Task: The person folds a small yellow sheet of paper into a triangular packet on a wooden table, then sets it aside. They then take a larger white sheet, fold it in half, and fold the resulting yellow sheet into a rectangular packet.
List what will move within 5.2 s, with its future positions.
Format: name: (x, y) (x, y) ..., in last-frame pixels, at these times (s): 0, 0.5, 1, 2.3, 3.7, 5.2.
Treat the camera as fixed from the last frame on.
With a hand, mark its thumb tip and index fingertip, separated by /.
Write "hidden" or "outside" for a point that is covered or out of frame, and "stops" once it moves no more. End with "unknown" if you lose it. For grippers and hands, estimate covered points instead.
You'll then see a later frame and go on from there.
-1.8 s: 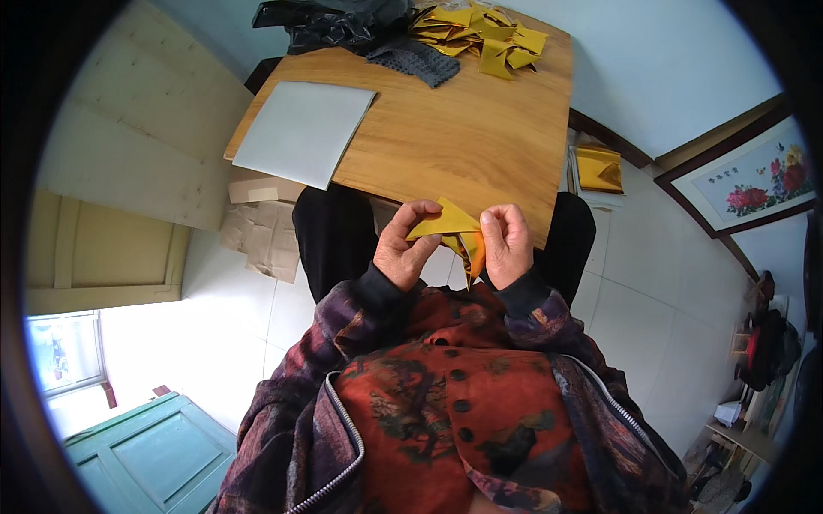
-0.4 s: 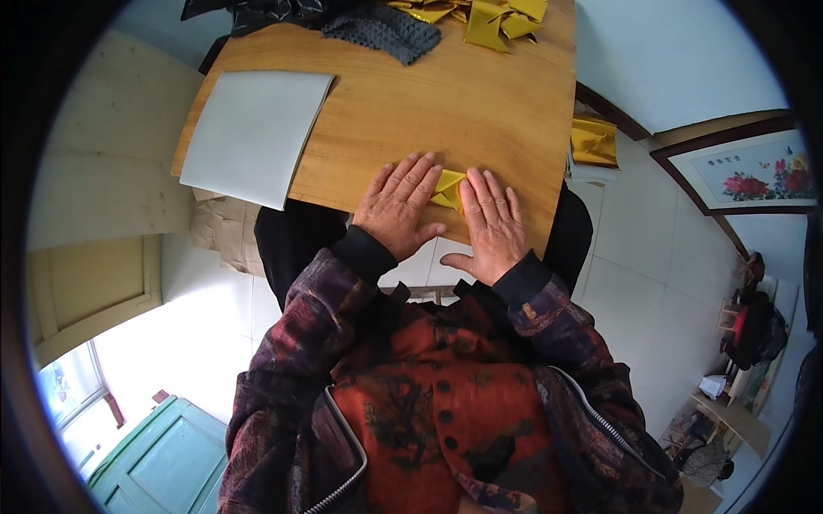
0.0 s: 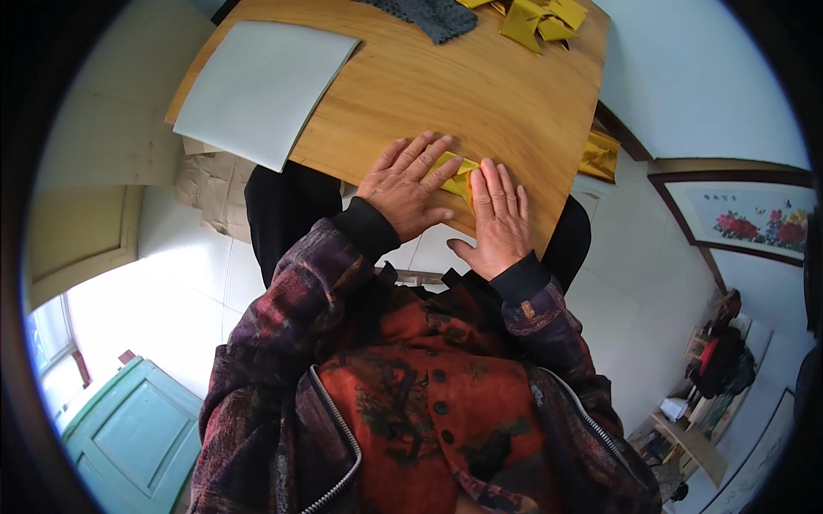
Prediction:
left hand: (448, 214)/(457, 158) (454, 208)/(461, 157) (452, 211)/(458, 157) (424, 217)/(462, 177) (425, 212)/(462, 172) (424, 209)/(465, 167)

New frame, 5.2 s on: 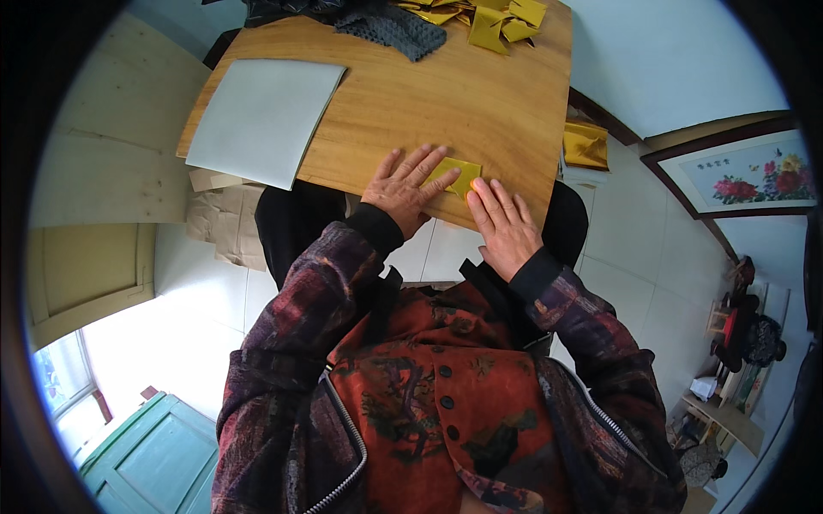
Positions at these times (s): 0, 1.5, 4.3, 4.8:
small folded gold paper packet: (457, 177) (425, 167) outside outside
left hand: (425, 214)/(456, 168) (394, 207)/(417, 161) (365, 322)/(357, 277) unknown
right hand: (491, 232)/(470, 194) (428, 228)/(446, 161) unknown

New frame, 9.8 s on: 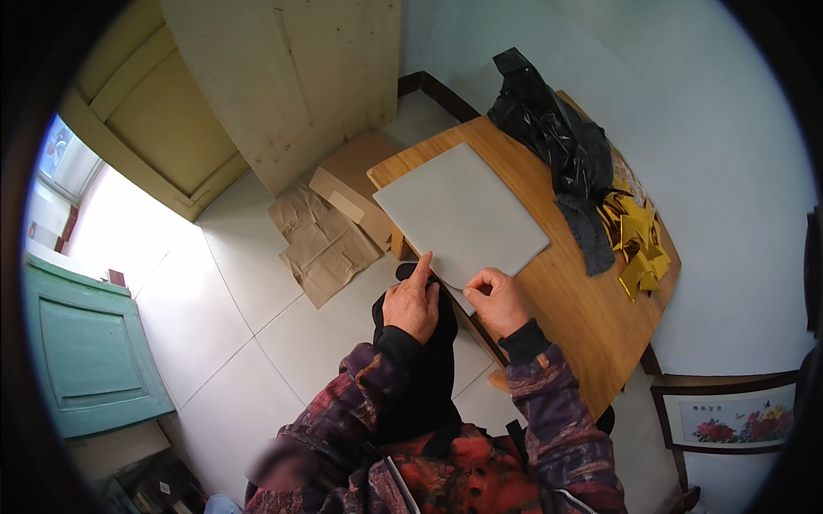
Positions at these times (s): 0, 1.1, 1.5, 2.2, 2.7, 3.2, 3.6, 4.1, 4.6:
left hand: (433, 289)/(426, 253) (435, 294)/(420, 254) (431, 294)/(415, 255) (433, 292)/(424, 258) (424, 289)/(426, 256) (430, 292)/(431, 259) (434, 291)/(431, 256) (433, 290)/(417, 245) (439, 288)/(410, 242)
right hand: (468, 291)/(471, 292) (476, 294)/(482, 268) (531, 269)/(535, 266) (586, 249)/(593, 262) (467, 317)/(473, 298) (474, 299)/(477, 298) (478, 292)/(479, 291) (478, 285)/(479, 288) (508, 277)/(503, 281)

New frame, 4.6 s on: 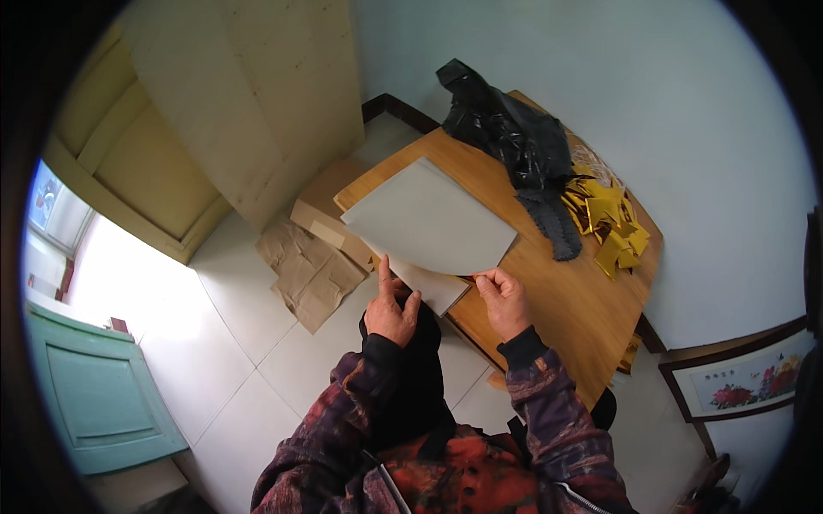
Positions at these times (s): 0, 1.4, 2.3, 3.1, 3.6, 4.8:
white-backed gold foil sheet: (428, 222) (549, 341) (545, 356) (542, 356) (542, 358) (550, 359)
left hand: (414, 296)/(380, 257) (475, 354)/(494, 344) (499, 340)/(492, 336) (501, 314)/(486, 317) (496, 317)/(485, 317) (499, 323)/(487, 319)
right hand: (476, 277)/(474, 281) (570, 406)/(566, 404) (576, 403)/(579, 409) (585, 388)/(591, 381) stops

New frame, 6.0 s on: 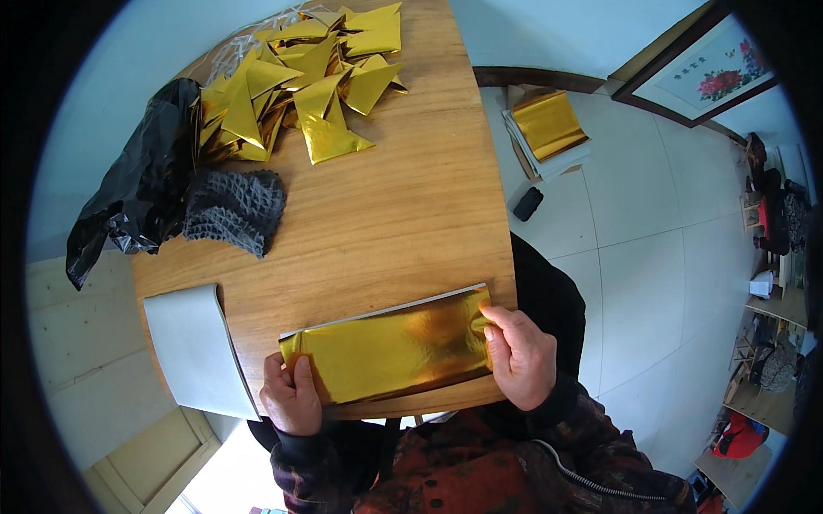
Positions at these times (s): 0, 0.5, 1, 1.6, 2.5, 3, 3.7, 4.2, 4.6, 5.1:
left hand: (299, 358)/(289, 357) (298, 359)/(288, 358) (298, 359)/(289, 359) (297, 360)/(288, 359) (298, 361)/(288, 361) (298, 361)/(288, 360) (299, 361)/(289, 360) (299, 360)/(290, 361) (300, 359)/(290, 359) (316, 351)/(304, 355)
right hand: (493, 328)/(488, 311) (489, 329)/(488, 307) (488, 329)/(489, 303) (492, 329)/(489, 303) (493, 329)/(489, 304) (487, 328)/(491, 296) (488, 328)/(492, 297) (489, 328)/(493, 297) stops

